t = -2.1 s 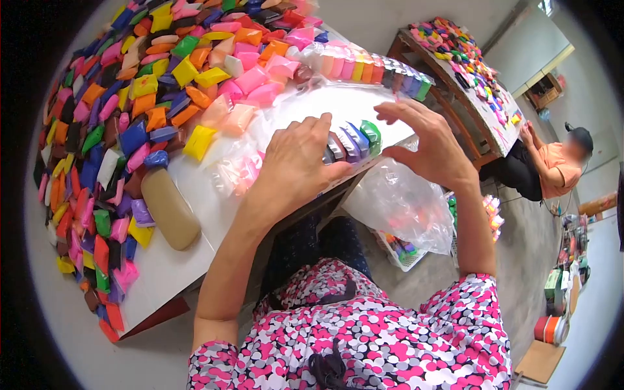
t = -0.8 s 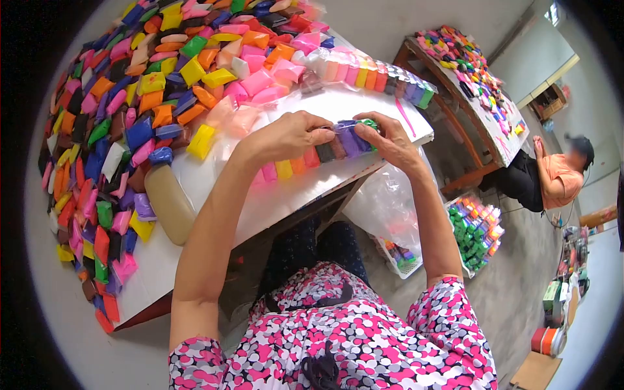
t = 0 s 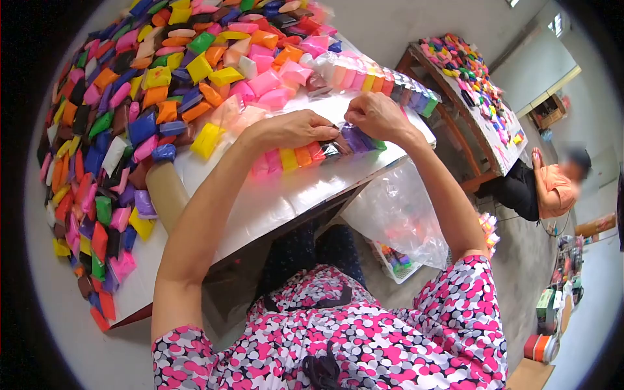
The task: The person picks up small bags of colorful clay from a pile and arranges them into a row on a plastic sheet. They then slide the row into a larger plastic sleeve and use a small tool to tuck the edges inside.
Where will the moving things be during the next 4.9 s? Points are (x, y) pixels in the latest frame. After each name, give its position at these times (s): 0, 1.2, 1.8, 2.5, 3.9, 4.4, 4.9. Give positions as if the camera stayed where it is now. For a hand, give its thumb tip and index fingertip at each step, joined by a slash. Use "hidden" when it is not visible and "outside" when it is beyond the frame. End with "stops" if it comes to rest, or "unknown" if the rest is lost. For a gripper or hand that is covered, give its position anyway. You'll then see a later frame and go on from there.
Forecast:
clear sleeve of colorful clay packets: (306, 155) (297, 146) stops
left hand: (337, 133)/(334, 140) (281, 169)/(277, 131) (243, 184)/(242, 135) (295, 194)/(310, 135) (296, 167)/(314, 147) (271, 185)/(279, 160) (246, 174)/(240, 150)
right hand: (347, 114)/(354, 116) (326, 163)/(326, 124) (318, 166)/(310, 122) (312, 112)/(307, 80) (304, 127)/(304, 123) (310, 156)/(301, 137) (312, 158)/(306, 142)

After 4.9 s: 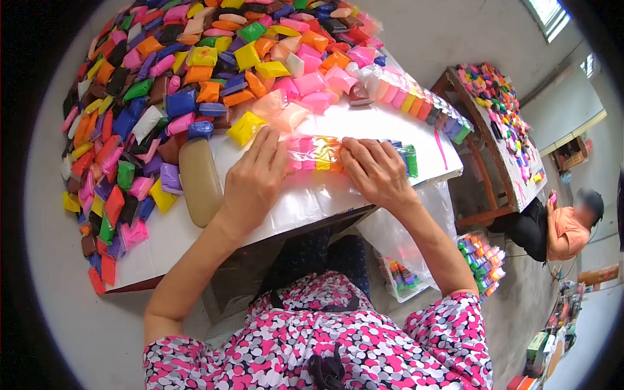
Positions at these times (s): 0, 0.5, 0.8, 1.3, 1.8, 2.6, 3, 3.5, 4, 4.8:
left hand: (282, 169)/(282, 144) (299, 175)/(299, 138) (341, 175)/(358, 132) (343, 171)/(364, 128) (341, 171)/(365, 131) (390, 184)/(410, 165) (391, 171)/(410, 151) (384, 170)/(386, 158) (302, 178)/(304, 160) (316, 135)/(318, 93)
right hand: (350, 165)/(348, 149) (354, 172)/(349, 158) (379, 187)/(376, 181) (413, 147)/(415, 159) (428, 141)/(421, 160) (420, 150)/(427, 152) (417, 153)/(421, 156) (424, 156)/(437, 138) (388, 180)/(397, 142) (395, 150)/(400, 131)

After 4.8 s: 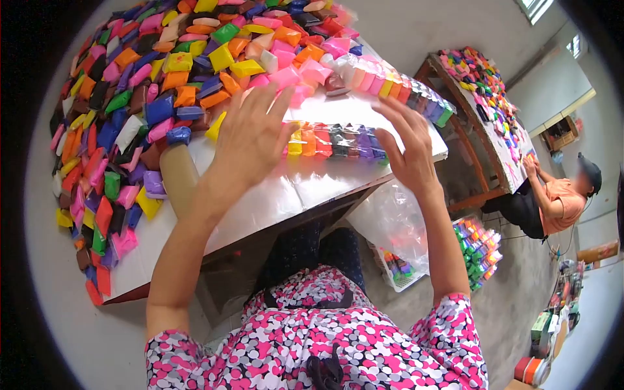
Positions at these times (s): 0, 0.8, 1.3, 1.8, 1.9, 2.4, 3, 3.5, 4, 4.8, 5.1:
clear sleeve of colorful clay packets: (314, 140) (308, 166) (315, 168) (322, 165) (319, 164) (314, 162) (311, 164) (354, 201) (416, 296) (436, 299) (438, 263)
large clear plastic bag: (392, 222) (392, 222) (392, 222) (392, 222) (392, 222) (392, 222) (392, 222) (392, 222) (392, 222) (418, 203) (418, 201)
left hand: (291, 127)/(290, 85) (247, 195)/(230, 137) (252, 199)/(245, 150) (254, 186)/(249, 113) (288, 183)/(284, 119) (305, 178)/(297, 133) (263, 183)/(258, 145) (290, 220)/(283, 173) (371, 265)/(374, 269) (407, 215)/(404, 213) (413, 210)/(407, 213)
right hand: (374, 136)/(378, 116) (371, 194)/(378, 132) (379, 190)/(383, 141) (376, 198)/(389, 114) (353, 192)/(354, 120) (331, 189)/(328, 139) (351, 180)/(350, 139) (398, 214)/(409, 186) (411, 334)/(412, 305) (425, 316)/(437, 309) (430, 280)/(444, 272)

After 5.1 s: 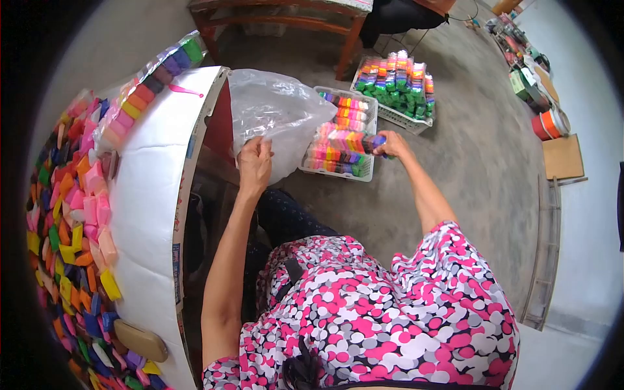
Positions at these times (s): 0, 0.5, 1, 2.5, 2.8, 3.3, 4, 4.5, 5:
clear sleeve of colorful clay packets: (349, 142) (333, 146) hidden hidden hidden hidden hidden hidden hidden
large clear plastic bag: (277, 117) (271, 120) (134, 316) stops
left hand: (267, 139)/(270, 143) (285, 143)/(283, 142) (294, 193)/(288, 157) (167, 330)/(139, 332) (164, 328)/(137, 331) (160, 330)/(133, 333) (158, 352)/(132, 354) unknown
right hand: (374, 151)/(379, 131) (365, 194)/(368, 184) (326, 210)/(327, 205) (117, 309)/(106, 317) (119, 304)/(110, 310) (105, 340)/(99, 345) (109, 343)/(100, 349) (133, 329)/(125, 335) (125, 322)/(118, 331)

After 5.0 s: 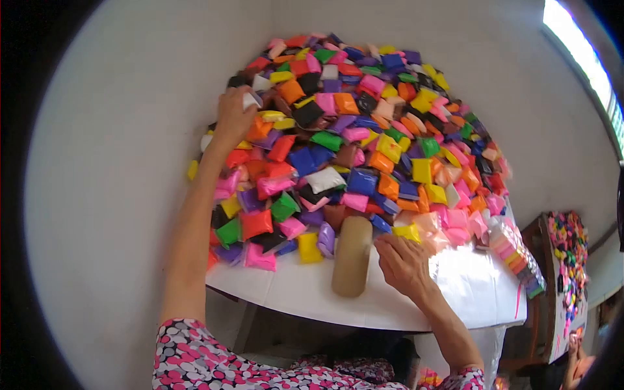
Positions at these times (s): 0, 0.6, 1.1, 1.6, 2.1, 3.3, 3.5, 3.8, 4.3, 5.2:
white clay packet: (250, 100) (394, 235) (405, 257) (403, 258) (402, 260) (420, 279) (405, 266) (374, 254) (375, 250) (372, 254)
left hand: (254, 107)/(249, 90) (396, 259)/(395, 218) (399, 278)/(393, 271) (401, 271)/(392, 275) (396, 277)/(390, 277) (399, 290)/(404, 282) (369, 267)/(372, 254) (361, 275)/(358, 253) (361, 275)/(359, 250) (383, 273)/(392, 247)
right hand: (384, 254)/(380, 244) (424, 223)/(412, 239) (427, 239)/(422, 256) (414, 275)/(422, 275) (416, 281)/(420, 283) (435, 288)/(414, 256) (401, 280)/(404, 242) (376, 272)/(381, 245) (376, 274)/(382, 247) (380, 270)/(384, 252)

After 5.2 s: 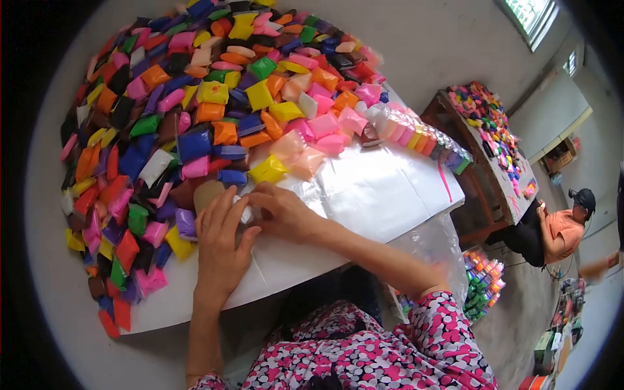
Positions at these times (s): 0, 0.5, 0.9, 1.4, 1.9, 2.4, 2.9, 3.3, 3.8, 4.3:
peach clay packet: (295, 86) (295, 86) (295, 86) (295, 86) (295, 86) (293, 87) (297, 84) (314, 193) (317, 221) (317, 227)
left hand: (253, 230)/(244, 197) (249, 226)/(247, 199) (251, 229)/(250, 198) (241, 228)/(237, 205) (224, 229)/(225, 213) (224, 228)/(227, 215) (210, 234)/(211, 218) (321, 247)/(303, 224) (319, 237)/(312, 235) (313, 239)/(310, 238)
right hand: (256, 225)/(248, 204) (270, 230)/(256, 200) (276, 228)/(266, 201) (303, 133)/(305, 129) (287, 132)/(291, 133) (295, 83)/(294, 76) (315, 69)/(316, 73) (336, 190)/(335, 189) (331, 222)/(335, 222) (327, 241)/(337, 232)

